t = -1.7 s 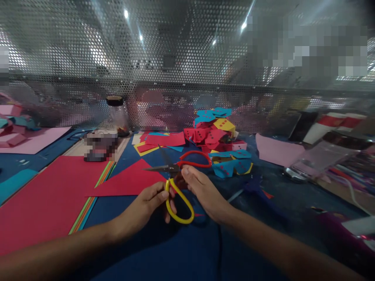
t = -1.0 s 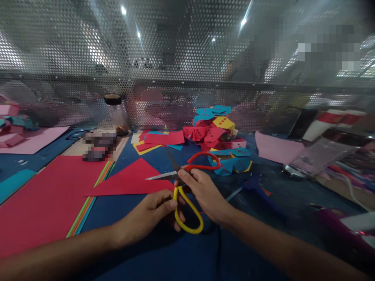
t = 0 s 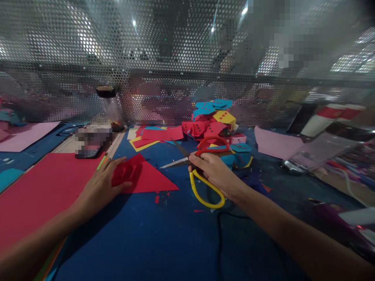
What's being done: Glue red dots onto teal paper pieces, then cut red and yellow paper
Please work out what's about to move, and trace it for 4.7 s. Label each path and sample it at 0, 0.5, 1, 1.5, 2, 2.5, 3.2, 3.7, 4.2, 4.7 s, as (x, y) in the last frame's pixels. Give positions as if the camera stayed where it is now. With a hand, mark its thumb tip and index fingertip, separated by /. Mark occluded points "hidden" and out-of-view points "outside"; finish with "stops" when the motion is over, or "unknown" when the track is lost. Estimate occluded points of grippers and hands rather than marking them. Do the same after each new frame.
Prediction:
scissors with red and yellow handles: (192, 160) (188, 172) (194, 178) (194, 188) (194, 193) (193, 196) (193, 199) stops
folded red paper triangle: (136, 176) (135, 182) (130, 181) (133, 181) (131, 181) (132, 188) (130, 189) stops
left hand: (130, 177)/(126, 158) (120, 169)/(122, 167) (116, 167)/(115, 165) (113, 171)/(114, 169) (118, 169)/(115, 163) (139, 202)/(148, 179) (140, 202)/(147, 180) (140, 200)/(150, 182) (141, 205)/(155, 189) (141, 208)/(156, 191)
right hand: (187, 155)/(188, 164) (181, 168)/(185, 177) (186, 177)/(197, 185) (186, 189)/(201, 192) (186, 195)/(202, 196) (185, 196)/(197, 200) (188, 201)/(197, 204) stops

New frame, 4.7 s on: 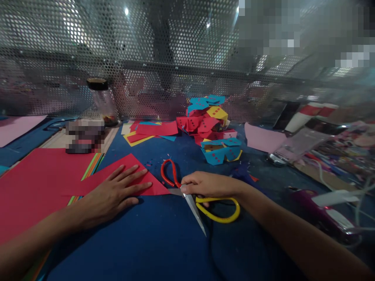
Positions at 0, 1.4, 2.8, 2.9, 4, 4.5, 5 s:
left hand: (137, 200)/(152, 184) (133, 190)/(146, 175) (133, 194)/(143, 172) (133, 194)/(143, 172) (138, 192)/(149, 172) unknown
right hand: (180, 191)/(191, 195) (176, 191)/(183, 197) (178, 191)/(188, 195) (179, 191)/(188, 195) (182, 191)/(190, 195) (179, 191)/(188, 195) (177, 192)/(187, 197)

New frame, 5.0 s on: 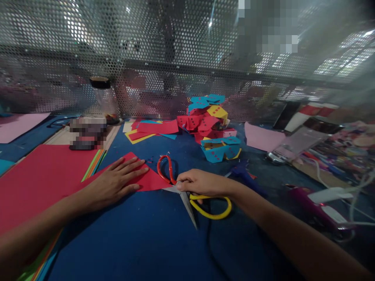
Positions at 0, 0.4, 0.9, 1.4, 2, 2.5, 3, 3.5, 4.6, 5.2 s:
scissors with red and yellow handles: (182, 188) (182, 188) (184, 188) (186, 186) (186, 189) (182, 189) (182, 188) (180, 189) (178, 190) (173, 192)
left hand: (140, 187)/(150, 169) (141, 187)/(150, 169) (142, 186)/(149, 167) (144, 183)/(154, 167) (143, 183)/(153, 167) (143, 183)/(153, 167) (145, 182)/(154, 167) (141, 178)/(150, 165) (139, 177)/(148, 162) (137, 176)/(146, 163)
right hand: (177, 187)/(187, 192) (178, 188)/(187, 192) (178, 186)/(188, 191) (180, 185)/(188, 190) (179, 187)/(188, 193) (176, 188)/(183, 194) (176, 187)/(182, 194) (174, 187)/(183, 194) (172, 189)/(181, 195) (167, 191)/(178, 195)

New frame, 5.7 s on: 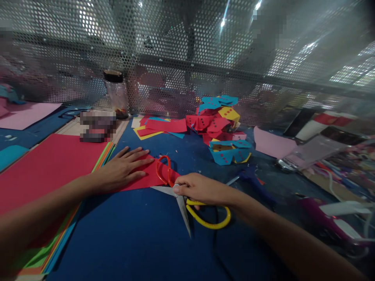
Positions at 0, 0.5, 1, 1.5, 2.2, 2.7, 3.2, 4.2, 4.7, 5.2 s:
scissors with red and yellow handles: (179, 192) (180, 191) (177, 194) (180, 191) (178, 191) (175, 192) (176, 191) (172, 192) stops
folded red paper triangle: (140, 176) (142, 177) (143, 178) (145, 176) (146, 176) (146, 176) (147, 175) stops
left hand: (145, 173)/(154, 160) (147, 174)/(154, 159) (147, 174)/(154, 160) (151, 172)/(158, 158) (146, 176)/(154, 162) (147, 177)/(154, 162) (146, 179)/(154, 164) (146, 178)/(154, 161) (137, 185)/(147, 166) (137, 185)/(148, 166)
right hand: (173, 190)/(185, 195) (175, 189)/(186, 194) (172, 192)/(183, 197) (173, 188)/(184, 194) (172, 189)/(183, 194) (170, 190)/(181, 194) (169, 188)/(180, 194) (166, 190)/(177, 195) (164, 189)/(174, 195) (162, 189)/(173, 196)

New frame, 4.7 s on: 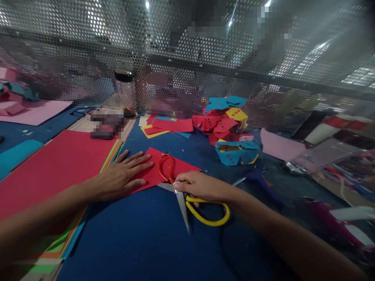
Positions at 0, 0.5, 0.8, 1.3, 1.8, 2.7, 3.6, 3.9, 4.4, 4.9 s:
scissors with red and yellow handles: (179, 189) (177, 189) (177, 190) (176, 191) (178, 189) (174, 192) (172, 193) (169, 192) (170, 194) (167, 192)
left hand: (145, 182)/(154, 164) (145, 182)/(155, 164) (146, 181)/(155, 164) (146, 181)/(154, 164) (144, 181)/(154, 166) (145, 181)/(152, 168) (141, 181)/(150, 165) (141, 181)/(150, 165) (140, 180)/(149, 163) (132, 186)/(142, 165)
right hand: (172, 186)/(181, 192) (170, 186)/(180, 193) (170, 188)/(182, 193) (170, 189)/(182, 194) (172, 187)/(182, 194) (168, 190)/(178, 197) (166, 191)/(176, 196) (164, 191)/(175, 196) (164, 193)/(176, 196) (160, 191)/(172, 195)

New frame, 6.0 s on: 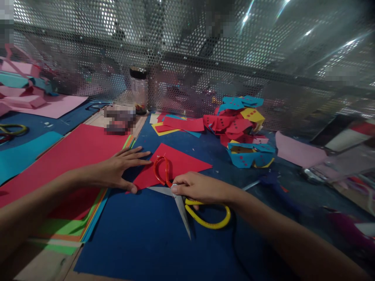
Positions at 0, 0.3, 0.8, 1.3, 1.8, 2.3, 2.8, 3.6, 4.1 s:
scissors with red and yellow handles: (177, 191) (175, 191) (174, 192) (173, 193) (173, 192) (172, 192) (172, 192) (167, 193) (167, 193)
left hand: (136, 191)/(152, 162) (137, 193)/(153, 162) (130, 195)/(151, 164) (134, 191)/(151, 165) (135, 185)/(147, 177) stops
right hand: (171, 190)/(184, 194) (170, 189)/(180, 196) (169, 190)/(179, 196) (168, 191)/(179, 196) (168, 191)/(179, 196) (166, 191)/(177, 196) (166, 192)/(176, 197) (161, 192)/(173, 197) (161, 193)/(171, 198)

